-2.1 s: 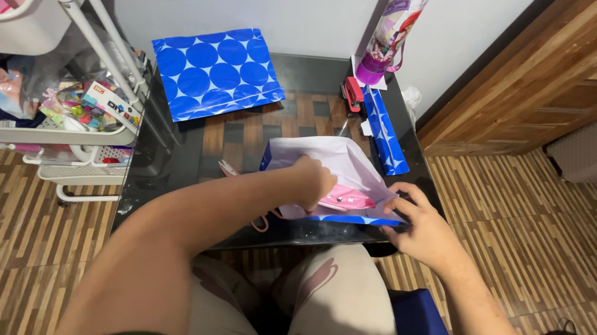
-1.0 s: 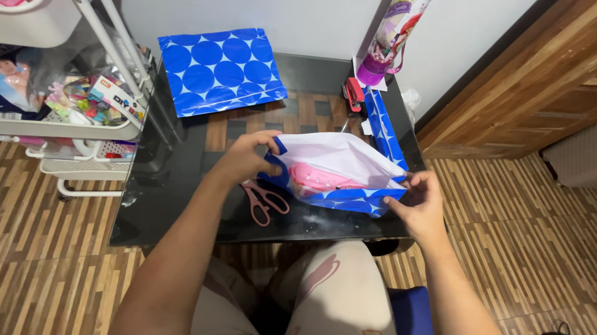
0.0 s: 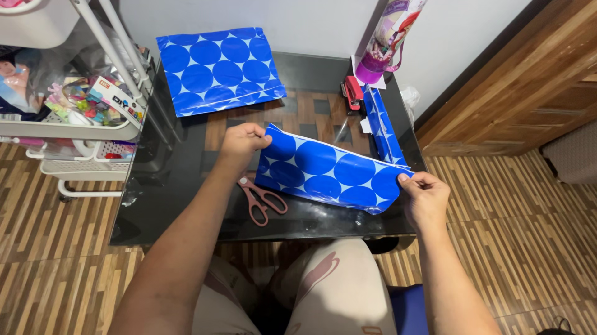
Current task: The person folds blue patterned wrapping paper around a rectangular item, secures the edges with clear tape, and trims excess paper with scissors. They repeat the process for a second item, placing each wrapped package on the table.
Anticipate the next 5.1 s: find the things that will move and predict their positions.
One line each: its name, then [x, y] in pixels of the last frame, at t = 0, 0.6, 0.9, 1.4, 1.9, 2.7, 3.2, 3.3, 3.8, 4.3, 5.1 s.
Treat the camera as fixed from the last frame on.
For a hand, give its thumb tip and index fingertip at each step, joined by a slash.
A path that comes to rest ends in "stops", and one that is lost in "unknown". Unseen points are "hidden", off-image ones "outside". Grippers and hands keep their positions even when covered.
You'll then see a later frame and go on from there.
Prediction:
blue circle-patterned paper bag: [331, 171] [335, 165] [336, 150] [336, 150] [325, 158] [323, 158] [324, 158] [324, 158] [323, 156] [317, 157] [323, 151]
left hand: [270, 138]/[268, 138] [279, 129]/[275, 129] [281, 113]/[276, 114] [280, 111]/[275, 112] [271, 111]/[271, 112] [267, 151]/[262, 153] [264, 148]/[264, 152] [263, 145]/[263, 148] [268, 139]/[268, 145] [275, 120]/[253, 119] [276, 106]/[279, 109]
right hand: [401, 175]/[406, 181] [405, 172]/[413, 174] [407, 150]/[414, 152] [410, 144]/[416, 144] [388, 146]/[387, 148] [380, 171]/[377, 175] [381, 173]/[376, 176] [381, 172]/[378, 175] [381, 161]/[379, 167] [373, 162]/[371, 166] [384, 141]/[381, 138]

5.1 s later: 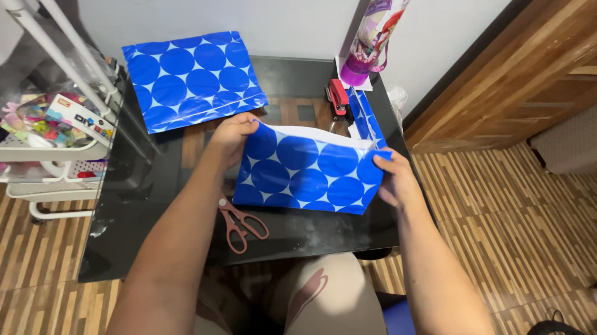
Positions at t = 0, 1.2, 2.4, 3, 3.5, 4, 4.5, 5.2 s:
blue circle-patterned paper bag: [311, 169] [314, 205] [312, 203] [309, 199] [306, 201] [311, 202] [319, 201] [318, 208]
left hand: [257, 123]/[260, 126] [252, 187]/[243, 184] [269, 183]/[264, 184] [271, 174]/[270, 173] [250, 169]/[250, 163] [223, 187]/[223, 183] [271, 178]/[270, 177] [264, 206]/[239, 178]
right hand: [375, 157]/[372, 153] [379, 204]/[390, 205] [387, 204]/[386, 197] [354, 196]/[358, 167] [282, 178]/[293, 177] [298, 182]/[307, 179] [300, 190]/[306, 182] [292, 193]/[297, 185]

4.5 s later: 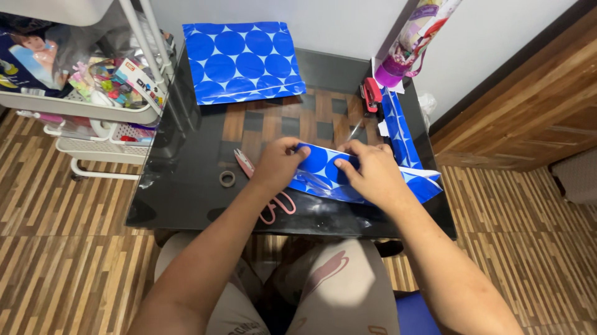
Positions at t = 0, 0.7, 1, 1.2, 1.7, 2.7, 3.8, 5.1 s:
blue circle-patterned paper bag: [350, 177] [352, 179] [355, 183] [362, 187] [357, 180] [343, 162] [352, 154] [349, 170]
pink scissors: [263, 186] [263, 186] [263, 186] [262, 190] [283, 199] [284, 204] stops
left hand: [308, 151]/[306, 151] [301, 173]/[283, 144] [318, 170]/[316, 158] [333, 181]/[326, 166] [340, 165]/[343, 158] [315, 156]/[313, 151] [346, 140]/[357, 124] [297, 153]/[300, 144]
right hand: [336, 162]/[342, 157] [330, 163]/[335, 156] [293, 207]/[297, 203] [267, 217]/[278, 199] [315, 210]/[322, 197] [355, 151]/[360, 145] [391, 172]/[390, 169] [406, 165]/[405, 159]

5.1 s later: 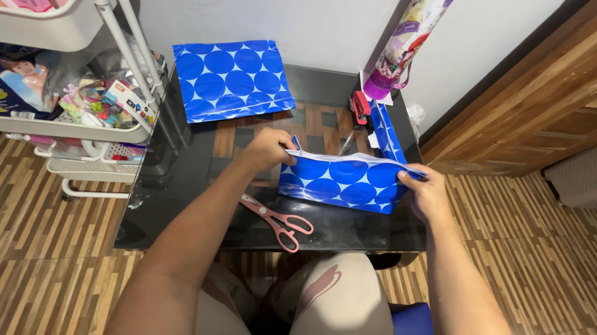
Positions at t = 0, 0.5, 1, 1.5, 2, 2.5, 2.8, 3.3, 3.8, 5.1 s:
blue circle-patterned paper bag: [343, 181] [341, 181] [354, 176] [356, 177] [355, 166] [355, 173] [351, 178] [334, 182] [332, 180] [320, 170]
left hand: [292, 164]/[295, 155] [296, 160]/[293, 155] [349, 144]/[341, 139] [359, 141]/[352, 139] [316, 135]/[315, 130] [320, 174]/[310, 164] [316, 181]/[309, 165] [290, 154]/[287, 150] [304, 162]/[310, 140] [266, 145]/[258, 143]
right hand: [399, 174]/[398, 168] [384, 180]/[388, 171] [390, 180]/[388, 173] [382, 171]/[380, 167] [388, 164]/[386, 162] [380, 164]/[378, 161] [376, 168]/[373, 163] [373, 173]/[379, 170] [381, 175]/[386, 172] [389, 163]/[388, 160]

